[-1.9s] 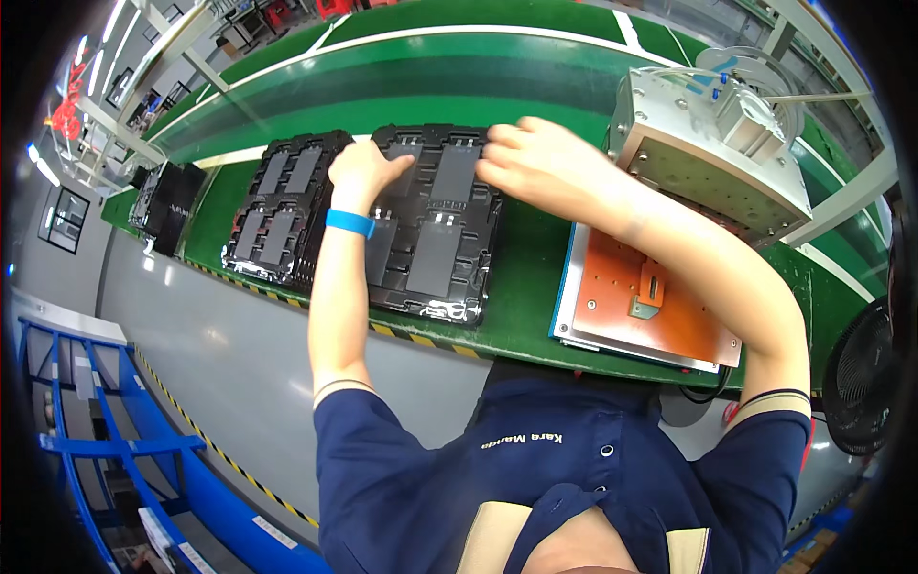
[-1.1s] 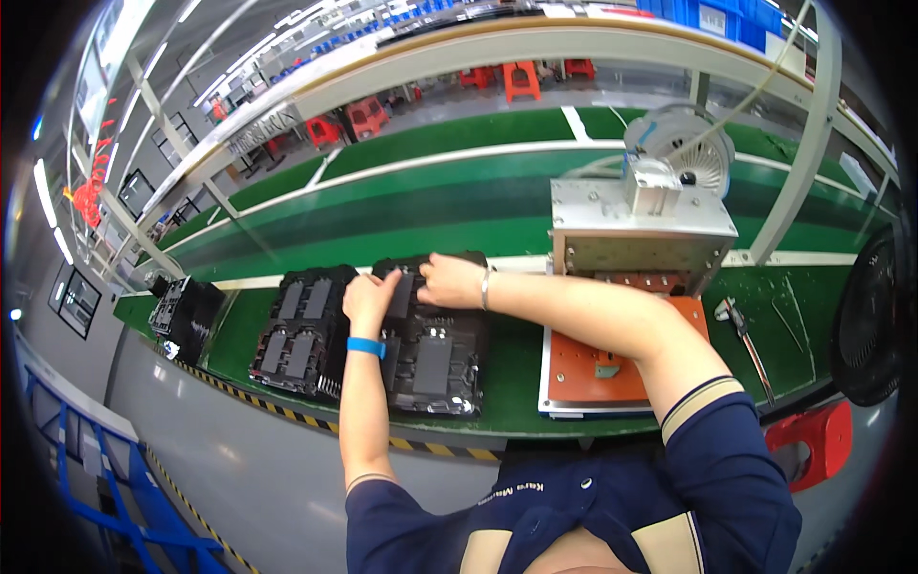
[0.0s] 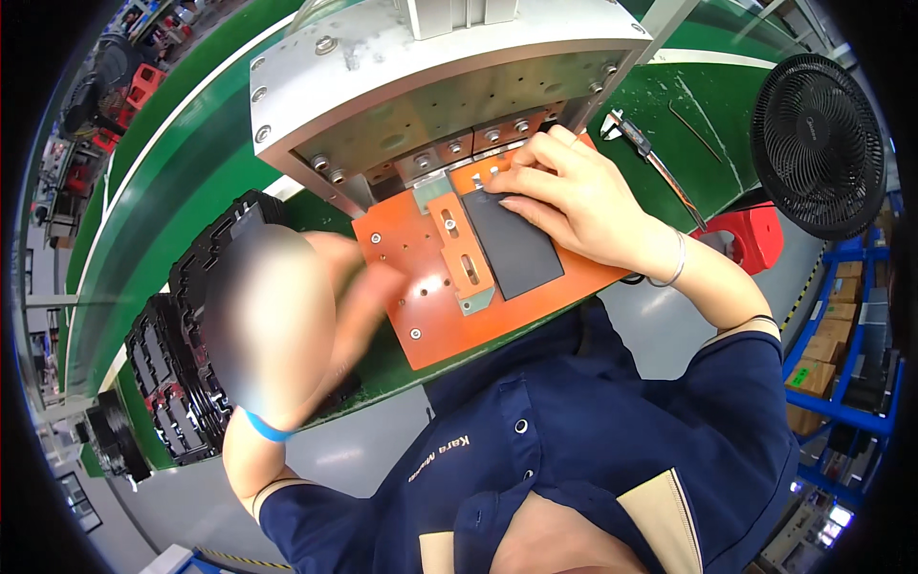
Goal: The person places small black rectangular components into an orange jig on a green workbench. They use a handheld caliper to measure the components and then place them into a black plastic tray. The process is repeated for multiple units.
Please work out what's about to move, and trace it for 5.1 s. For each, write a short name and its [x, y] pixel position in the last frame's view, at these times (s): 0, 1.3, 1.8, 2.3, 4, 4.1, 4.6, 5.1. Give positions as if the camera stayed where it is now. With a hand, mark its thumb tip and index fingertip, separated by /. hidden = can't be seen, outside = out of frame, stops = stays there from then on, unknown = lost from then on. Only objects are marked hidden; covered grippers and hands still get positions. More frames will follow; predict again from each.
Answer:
black rectangular battery cell: [247, 230] [247, 230] [247, 230] [247, 230] [247, 230] [247, 230] [247, 230] [337, 239]
black rectangular battery cell: [512, 240] [509, 236] [506, 235] [497, 221] [511, 222] [507, 226] [164, 303] [203, 307]
left hand: [389, 272]/[364, 236] [508, 372]/[525, 290] [508, 380]/[516, 284] [507, 369]/[509, 271] [476, 298]/[467, 242] [474, 288]/[460, 240] [169, 301]/[167, 290] [193, 304]/[178, 298]
right hand: [516, 204]/[500, 184] [522, 212]/[483, 194] [544, 297]/[532, 247] [533, 281]/[523, 232] [535, 217]/[543, 182] [536, 227]/[545, 189] [336, 301]/[316, 288] [268, 262]/[262, 251]

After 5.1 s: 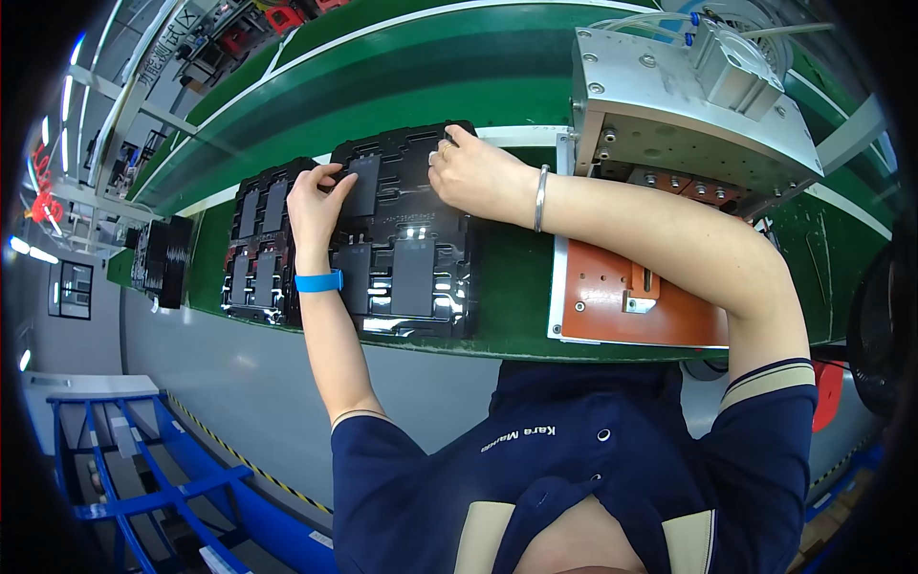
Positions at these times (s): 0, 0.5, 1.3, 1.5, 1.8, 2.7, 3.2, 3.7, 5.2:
black rectangular battery cell: [561, 214] [680, 279] [679, 276] [680, 271] [680, 274] [676, 273] [674, 249] [674, 253] [701, 262]
left hand: [348, 179]/[335, 167] [325, 152]/[317, 142] [629, 386]/[674, 317] [627, 386]/[676, 317] [628, 386]/[677, 317] [625, 387]/[667, 310] [632, 374]/[667, 294] [632, 374]/[661, 305] [646, 338]/[663, 309]
right hand: [454, 184]/[453, 172] [703, 299]/[690, 277] [689, 254]/[685, 228] [692, 251]/[695, 231] [693, 259]/[694, 241] [681, 336]/[693, 287] [676, 312]/[687, 276] [677, 315]/[689, 276] [720, 270]/[727, 225]

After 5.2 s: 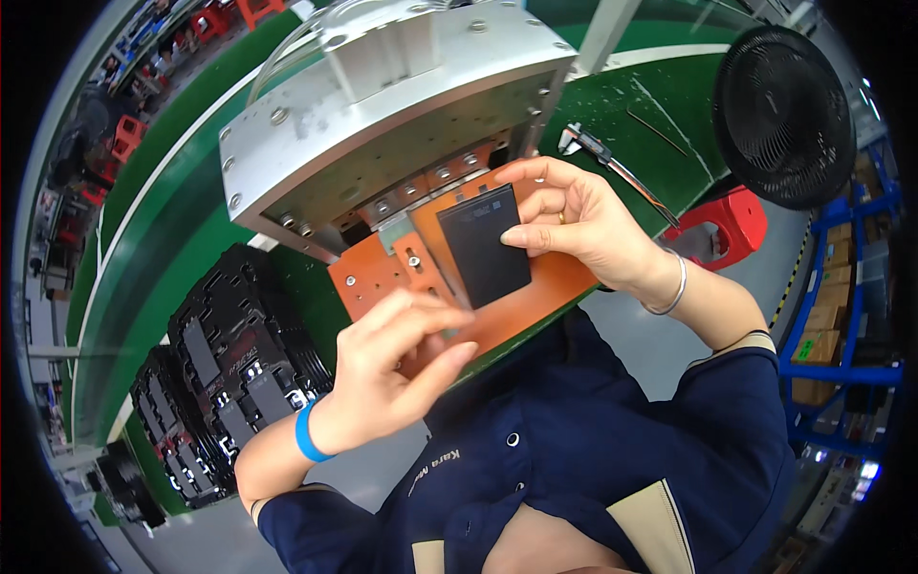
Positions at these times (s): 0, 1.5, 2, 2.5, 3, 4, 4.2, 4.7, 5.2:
black rectangular battery cell: [485, 245] [373, 287] [372, 289] [371, 288] [369, 288] [200, 344] [203, 344] [231, 324] [231, 324]
digital caliper: [610, 164] [520, 215] [488, 225] [488, 224] [488, 243] [528, 203] [518, 210] [511, 217] [514, 196]
left hand: [472, 358]/[471, 320] [382, 282]/[398, 262] [382, 286]/[394, 261] [379, 283]/[389, 259] [370, 278]/[381, 264] [214, 336]/[207, 316] [226, 341]/[206, 319] [220, 346]/[189, 316] [203, 337]/[187, 353]
right hand: [511, 238]/[498, 183] [548, 241]/[550, 183] [518, 251]/[517, 194] [518, 251]/[516, 194] [517, 269]/[516, 209] [539, 247]/[543, 184] [532, 249]/[533, 187] [526, 253]/[527, 193] [533, 239]/[530, 180]

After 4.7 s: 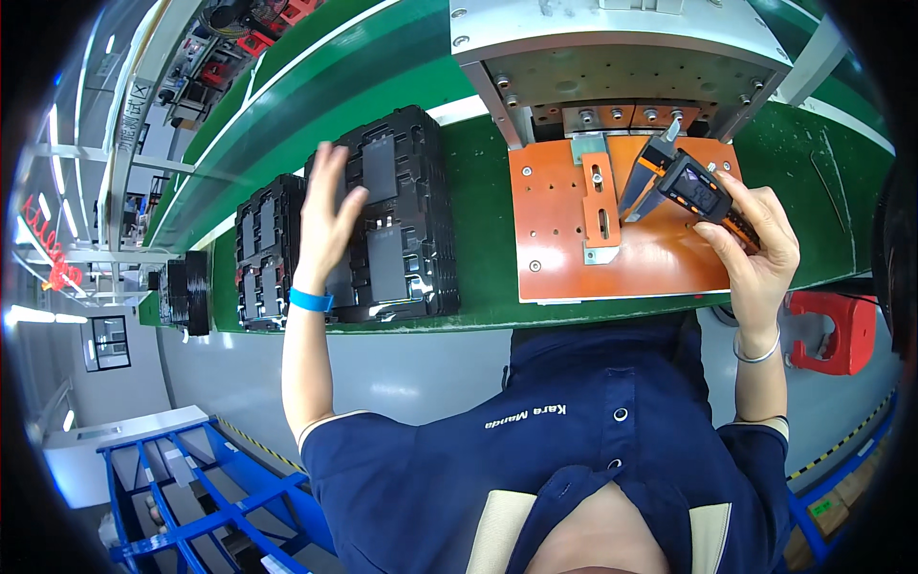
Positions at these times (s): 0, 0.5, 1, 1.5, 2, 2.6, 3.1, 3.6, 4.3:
black rectangular battery cell: hidden [331, 187] [466, 208] [633, 230] [565, 224] [566, 221] [558, 221] stops
digital caliper: [693, 188] [702, 168] [684, 134] [662, 125] [730, 159] [689, 193] [688, 195] [694, 201] [682, 219]
left hand: [357, 189]/[338, 152] [339, 180]/[315, 190] [441, 236]/[465, 215] [602, 298]/[562, 159] [575, 208]/[590, 198] [579, 209]/[590, 193] [571, 205]/[579, 190] [577, 206]/[585, 192] [569, 202]/[571, 183]
right hand: [695, 226]/[718, 169] [707, 215]/[725, 159] [686, 225]/[669, 159] [666, 235]/[659, 151] [737, 203]/[756, 146] [703, 227]/[726, 169] [703, 229]/[726, 173] [704, 233]/[732, 179] [698, 250]/[723, 194]

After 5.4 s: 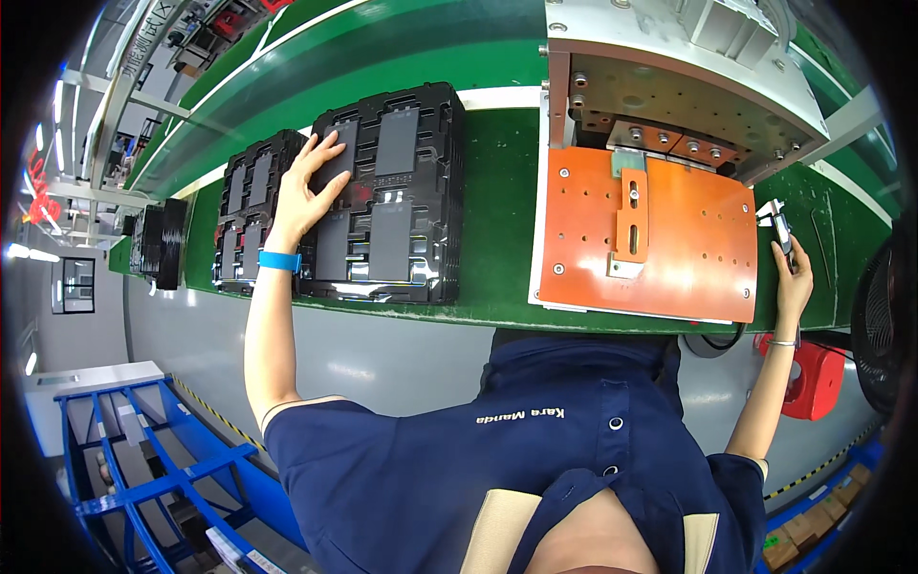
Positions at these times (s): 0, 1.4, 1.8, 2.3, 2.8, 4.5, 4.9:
black rectangular battery cell: [331, 247] [331, 244] [318, 228] [420, 130] [431, 132] stops
black rectangular battery cell: [390, 241] [386, 247] [498, 242] [687, 245] [666, 246] [661, 241] [659, 220]
left hand: [346, 177]/[341, 149] [348, 251]/[306, 240] [320, 211]/[308, 229] [413, 118]/[396, 128] [619, 347]/[663, 272] [609, 342]/[654, 267] [611, 338]/[655, 251]
right hand: [778, 244]/[790, 235] [385, 241]/[384, 235] [458, 239]/[453, 225] [708, 263]/[694, 224] [680, 221]/[674, 196] [667, 304]/[678, 255] [665, 283]/[678, 238]

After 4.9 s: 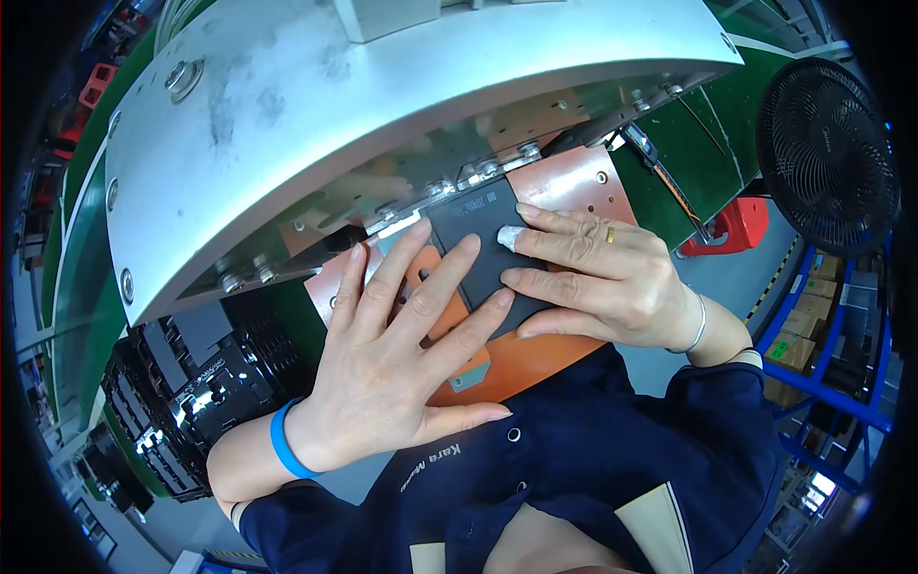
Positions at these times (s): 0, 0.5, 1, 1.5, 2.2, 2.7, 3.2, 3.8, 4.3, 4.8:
black rectangular battery cell: [204, 324] [204, 324] [204, 324] [204, 324] [204, 324] [203, 302] [503, 346] [513, 304] stops
black rectangular battery cell: [491, 253] [485, 257] [487, 252] [499, 250] [176, 431] [220, 432] [213, 436] stops
left hand: [501, 416]/[502, 302] [503, 414]/[507, 305] [496, 396]/[498, 305] [497, 387]/[495, 315] [172, 432]/[153, 409] [221, 438]/[205, 420] [200, 469]/[168, 448] [510, 426]/[531, 331] stops
right hand: [532, 330]/[524, 274] [531, 329]/[524, 271] [523, 327]/[516, 275] [552, 256]/[536, 182] [291, 356]/[260, 350] [219, 278]/[205, 272] [552, 328]/[499, 316] [519, 245]/[496, 234] [532, 249]/[523, 238] [528, 240]/[494, 223]

